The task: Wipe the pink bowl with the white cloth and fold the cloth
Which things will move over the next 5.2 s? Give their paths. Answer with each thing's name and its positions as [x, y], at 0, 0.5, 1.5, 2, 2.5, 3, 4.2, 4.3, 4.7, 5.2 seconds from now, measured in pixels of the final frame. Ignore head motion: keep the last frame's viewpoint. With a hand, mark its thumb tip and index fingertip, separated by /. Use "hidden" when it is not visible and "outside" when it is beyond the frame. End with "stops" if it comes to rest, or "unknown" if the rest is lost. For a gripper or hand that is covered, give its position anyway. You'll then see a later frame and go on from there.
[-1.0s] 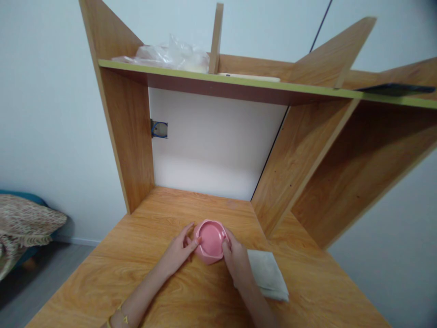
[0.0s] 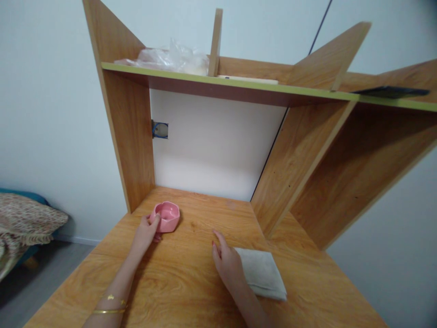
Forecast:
white cloth: [259, 272] [259, 272] [206, 273] [174, 261] [158, 246] [153, 246] stops
left hand: [161, 214]/[154, 218] [157, 215]/[159, 221] [199, 253]/[196, 254] [165, 247]/[166, 248] [150, 231]/[147, 229] [168, 223]/[171, 215] [203, 264]/[206, 245] stops
right hand: [217, 245]/[215, 233] [262, 237]/[261, 231] [226, 245]/[222, 232] [218, 244]/[219, 232] [216, 246]/[218, 234] [215, 244]/[212, 239] [211, 257]/[210, 241] stops

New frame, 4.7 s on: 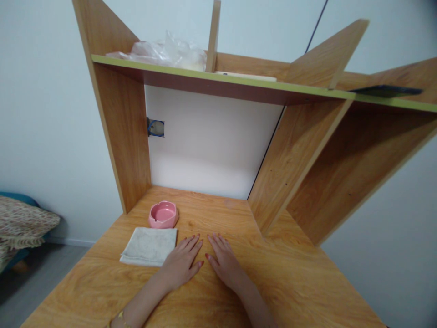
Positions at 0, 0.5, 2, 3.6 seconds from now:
white cloth: [150, 247] [150, 247] [146, 246] [216, 241]
left hand: [202, 263]/[203, 244] [201, 264]/[203, 244] [173, 249]/[177, 232] unknown
right hand: [209, 255]/[208, 239] [209, 256]/[208, 240] [198, 259]/[197, 252] [220, 242]/[219, 245]

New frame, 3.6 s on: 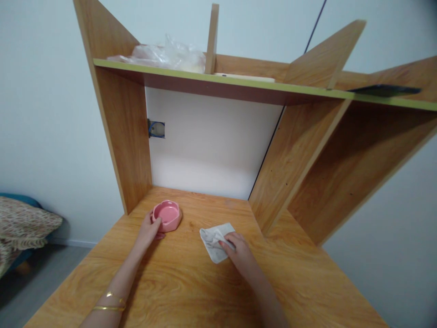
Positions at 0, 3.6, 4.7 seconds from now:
white cloth: [217, 241] hidden [218, 251]

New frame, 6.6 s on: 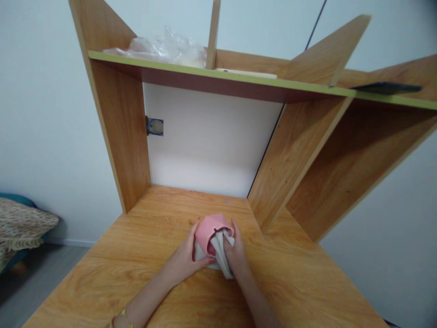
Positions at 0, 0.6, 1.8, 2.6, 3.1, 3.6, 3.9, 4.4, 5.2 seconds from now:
pink bowl: [212, 234] [207, 245] [207, 242] [204, 244] [210, 238] [201, 240] [188, 224] [188, 221] [234, 228]
white cloth: [221, 251] [219, 257] [217, 257] [217, 258] [219, 254] [217, 253] [207, 259] [198, 265] [204, 272]
left hand: [210, 260]/[197, 221] [204, 262]/[205, 229] [206, 256]/[201, 223] [202, 259]/[201, 228] [207, 257]/[198, 222] [199, 243]/[195, 225] [177, 223]/[181, 227] [179, 223]/[179, 221] [199, 238]/[205, 243]
right hand: [225, 235]/[232, 221] [222, 242]/[229, 218] [222, 240]/[230, 220] [220, 243]/[228, 218] [223, 237]/[229, 221] [222, 236]/[232, 218] [217, 238]/[222, 222] [214, 241]/[211, 233] [247, 233]/[251, 219]

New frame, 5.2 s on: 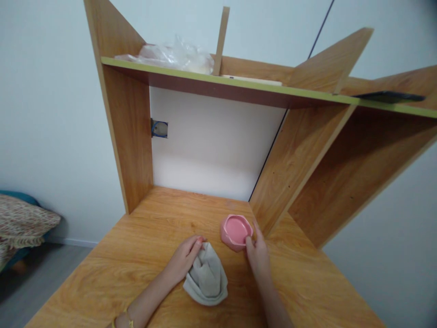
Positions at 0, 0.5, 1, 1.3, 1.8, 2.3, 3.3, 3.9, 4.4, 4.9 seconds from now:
pink bowl: [237, 231] [245, 232] [253, 232] stops
white cloth: [206, 275] [207, 274] [204, 272] [203, 270] [209, 265] [214, 268] [219, 266] [220, 264] [189, 257] [195, 260]
left hand: [202, 241]/[207, 246] [203, 240]/[206, 254] [190, 238]/[193, 239] [189, 246]/[188, 244] [175, 244]/[175, 244] [180, 241]/[184, 237] [189, 245]/[195, 241] [208, 278]/[220, 269] [174, 222]/[178, 222] [181, 233]/[180, 243]

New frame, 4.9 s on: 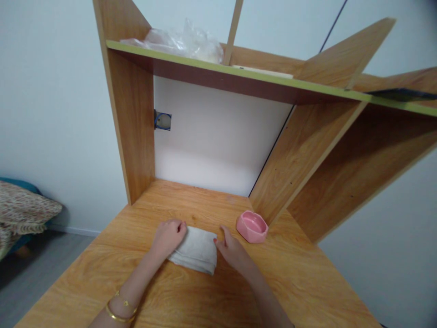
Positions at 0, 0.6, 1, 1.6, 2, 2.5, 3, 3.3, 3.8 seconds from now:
white cloth: [196, 250] [239, 257] [261, 260] stops
left hand: [183, 224]/[182, 234] [184, 223]/[180, 235] [186, 225]/[182, 236] [194, 236]/[196, 225] [196, 241]/[193, 226] stops

